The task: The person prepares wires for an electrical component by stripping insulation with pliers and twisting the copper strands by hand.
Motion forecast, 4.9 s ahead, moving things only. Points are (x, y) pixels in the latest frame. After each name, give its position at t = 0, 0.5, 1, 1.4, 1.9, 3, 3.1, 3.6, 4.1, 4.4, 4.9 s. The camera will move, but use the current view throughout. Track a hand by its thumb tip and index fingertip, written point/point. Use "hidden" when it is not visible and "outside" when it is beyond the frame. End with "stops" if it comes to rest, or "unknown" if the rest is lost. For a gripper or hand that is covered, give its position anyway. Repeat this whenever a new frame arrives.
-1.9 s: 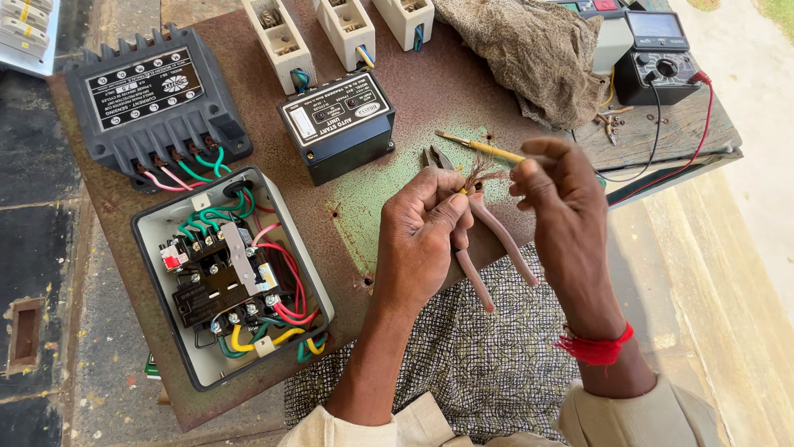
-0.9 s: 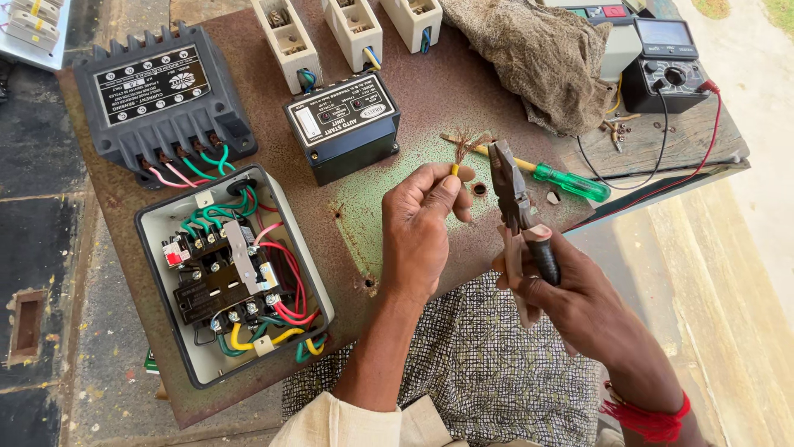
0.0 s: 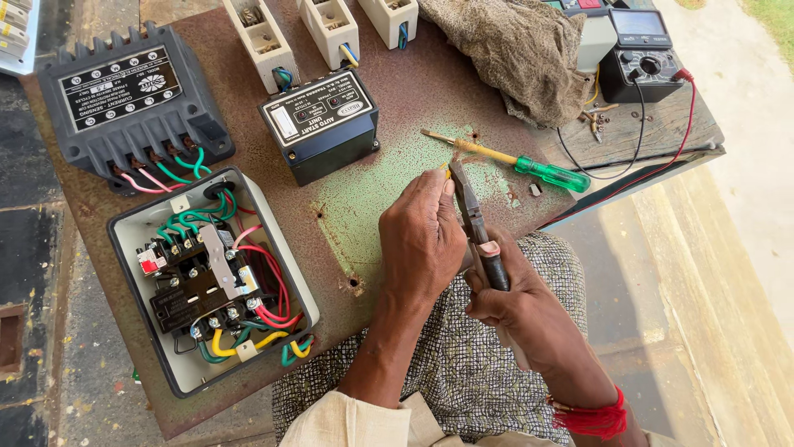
pliers with pink handles: (484, 245) (518, 236) (492, 230) (507, 236) (482, 223) (494, 252) (487, 255) (512, 199) (494, 237) (474, 230) (463, 224)
short yellow wire with copper strands: (447, 175) (453, 176) (462, 189) (449, 189) (455, 194) (442, 189) (444, 188) (440, 188) (415, 156) (416, 159) (424, 158)
left hand: (448, 185)/(447, 192) (456, 181)/(457, 185) (456, 220)/(459, 189) (451, 197)/(451, 185) (457, 208)/(457, 194) (445, 195)/(445, 185) (446, 193)/(447, 187) (447, 199)/(442, 186) (409, 159)/(413, 162) (411, 157)/(422, 166) (416, 162)/(433, 170)
right hand: (469, 310)/(459, 248) (507, 288)/(496, 228) (487, 277)/(484, 215) (498, 290)/(486, 236) (470, 269)/(464, 219) (489, 302)/(473, 245) (482, 315)/(472, 251) (503, 246)/(489, 204) (486, 289)/(474, 246) (472, 284)/(468, 201) (459, 283)/(453, 218)

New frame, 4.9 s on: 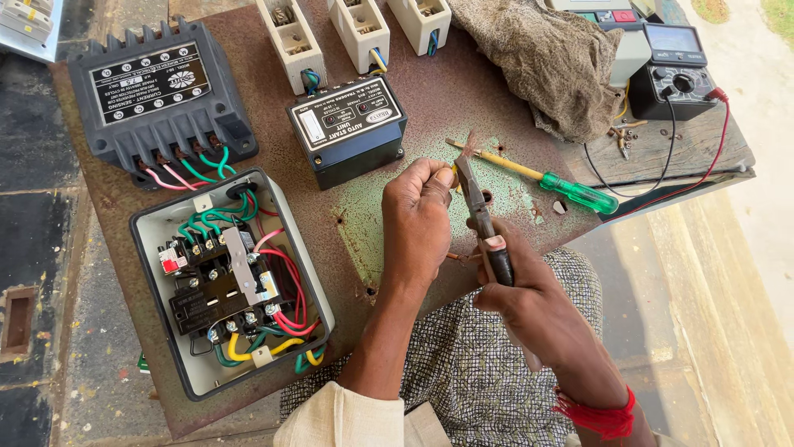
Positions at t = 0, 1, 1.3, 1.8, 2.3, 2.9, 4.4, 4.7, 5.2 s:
pliers with pink handles: (490, 243) (486, 239) (506, 217) (489, 249) (512, 241) (491, 220) (497, 258) (505, 209) (501, 264)
short yellow wire with copper strands: (452, 171) (447, 177) (441, 183) (447, 182) (455, 183) (461, 186) (457, 191) (464, 199) (460, 198)
left hand: (443, 175)/(459, 184) (441, 179)/(458, 187) (435, 182)/(450, 189) (439, 179)/(458, 188) (449, 181)/(456, 190) (460, 185)/(461, 194) (462, 198)/(462, 195) (471, 204)/(468, 195) (468, 205)/(465, 194)
right hand: (480, 301)/(476, 234) (480, 290)/(469, 237) (495, 268)/(484, 222) (482, 307)/(476, 230) (505, 292)/(490, 231) (478, 270)/(479, 211) (496, 307)/(493, 224) (496, 250)/(497, 203) (499, 310)/(497, 239)

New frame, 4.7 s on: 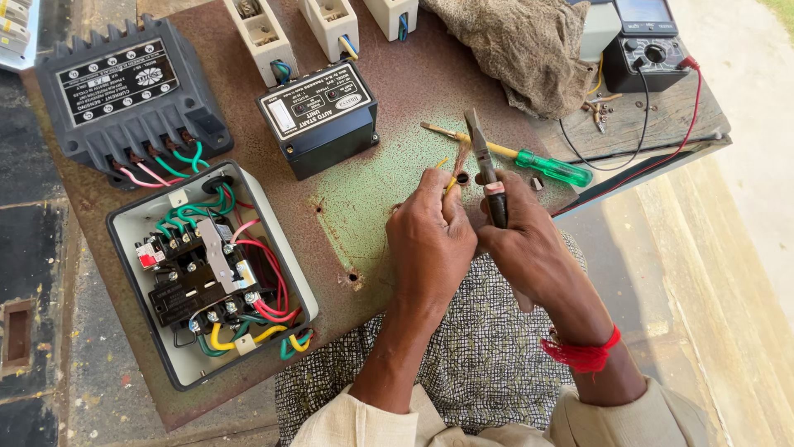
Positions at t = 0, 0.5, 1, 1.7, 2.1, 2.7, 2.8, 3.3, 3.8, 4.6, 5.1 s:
pliers with pink handles: (493, 192) (491, 247) (521, 222) (502, 211) (489, 246) (508, 197) (500, 220) (479, 210) (493, 247) (505, 246) (490, 206)
short yellow wire with copper strands: (450, 184) (447, 184) (452, 188) (451, 185) (430, 177) (425, 181) (421, 179) (442, 183) (444, 176) (446, 185) (450, 196)
left hand: (457, 189)/(454, 180) (454, 190)/(451, 180) (461, 193)/(456, 185) (451, 193)/(452, 184) (423, 177)/(440, 186) (415, 174)/(430, 194) (413, 172)/(426, 192) (435, 176)/(450, 197) (450, 179)/(449, 183) (454, 193)/(449, 191) (455, 200)/(449, 198)
right hand: (485, 234)/(485, 188) (490, 292)/(486, 222) (508, 271)/(502, 213) (483, 256)/(484, 207) (487, 298)/(485, 218) (484, 245)/(484, 178) (484, 268)/(483, 190) (470, 261)/(467, 202) (486, 292)/(486, 209) (496, 294)/(498, 218) (474, 242)/(480, 189)

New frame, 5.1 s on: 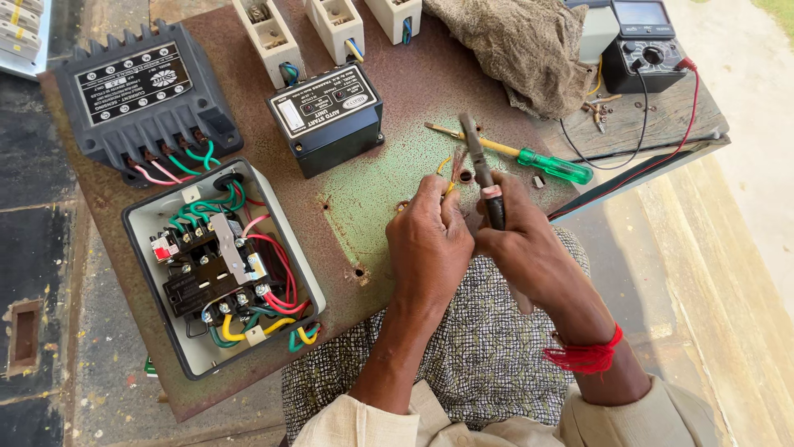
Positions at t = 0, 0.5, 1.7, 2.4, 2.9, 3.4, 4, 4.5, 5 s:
pliers with pink handles: (490, 199) (468, 187) stops
short yellow wire with copper strands: (450, 189) (423, 188) (435, 217) (447, 210) (440, 211) (442, 216) (447, 210) stops
left hand: (455, 193)/(450, 191) (427, 191)/(446, 190) (442, 191)/(449, 185) (449, 177)/(452, 175) (442, 173)/(445, 173) (449, 180)/(453, 176) (449, 171)/(456, 170) (445, 167)/(454, 167) (425, 157)/(429, 164)
right hand: (475, 235)/(480, 182) (463, 213)/(467, 160) (471, 188)/(460, 184) (484, 182)/(473, 178) (479, 187)/(470, 181) (480, 189)/(471, 184) (465, 188)/(458, 178) (486, 176)/(476, 179) (484, 181)/(473, 181)

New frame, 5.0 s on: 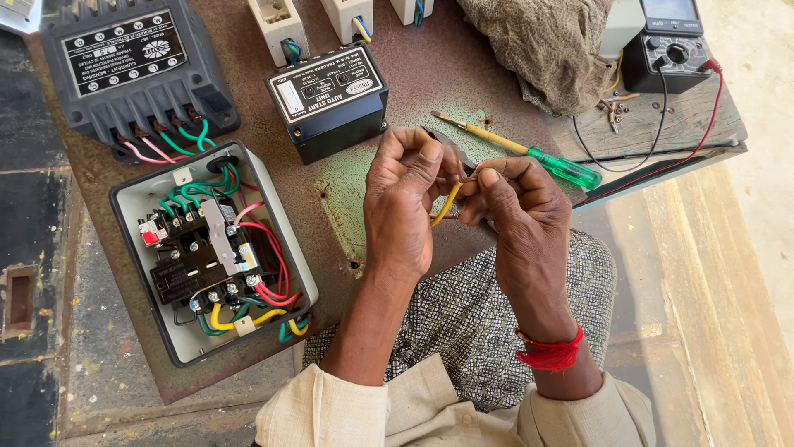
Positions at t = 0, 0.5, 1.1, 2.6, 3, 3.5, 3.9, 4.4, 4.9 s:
short yellow wire with copper strands: (450, 199) (467, 184) (474, 192) (484, 195) (490, 208) (491, 216) stops
left hand: (432, 143)/(436, 151) (473, 184)/(475, 184) (475, 196)/(471, 194) (480, 193)/(484, 187) (479, 213)/(486, 205) (470, 224)/(480, 214) (476, 215)/(480, 210) stops
right hand: (493, 173)/(480, 173) (499, 202)/(521, 157) (476, 197)/(486, 184) (491, 227)/(518, 181) (492, 225)/(489, 195) (521, 217)/(508, 204) (502, 231)/(494, 202) (527, 189)/(508, 202) (509, 227)/(509, 215)

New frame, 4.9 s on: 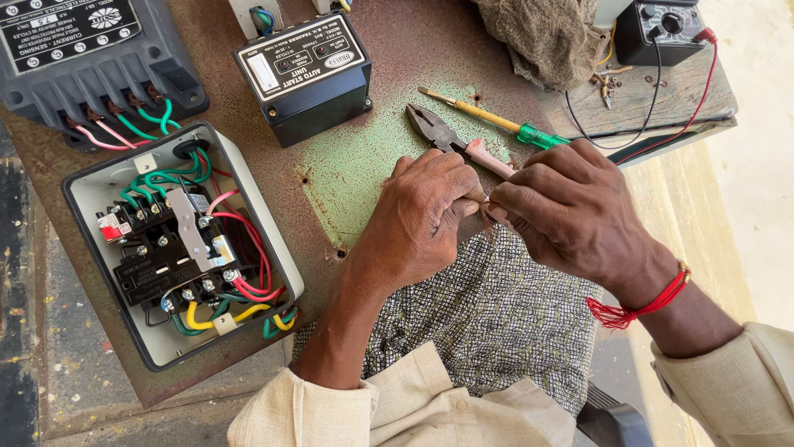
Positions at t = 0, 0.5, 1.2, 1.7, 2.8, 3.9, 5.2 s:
short yellow wire with copper strands: (484, 200) (472, 177) (470, 171) (463, 168) (441, 136) (440, 137) (450, 142)
screwdriver with green handle and yellow shaft: (511, 128) (511, 128) (511, 128) (511, 128) (552, 114) (504, 143) (502, 148)
left hand: (467, 204)/(471, 200) (466, 181)/(465, 177) (464, 173)/(467, 167) (455, 163)/(466, 159) (434, 145)/(449, 140) (449, 140)/(460, 116) (458, 144)/(468, 129)
right hand: (499, 213)/(499, 200) (531, 194)/(547, 165) (483, 165)/(481, 188) (468, 179)/(485, 158) (549, 146)/(572, 124) (459, 162)/(447, 103) (482, 147)/(507, 162)

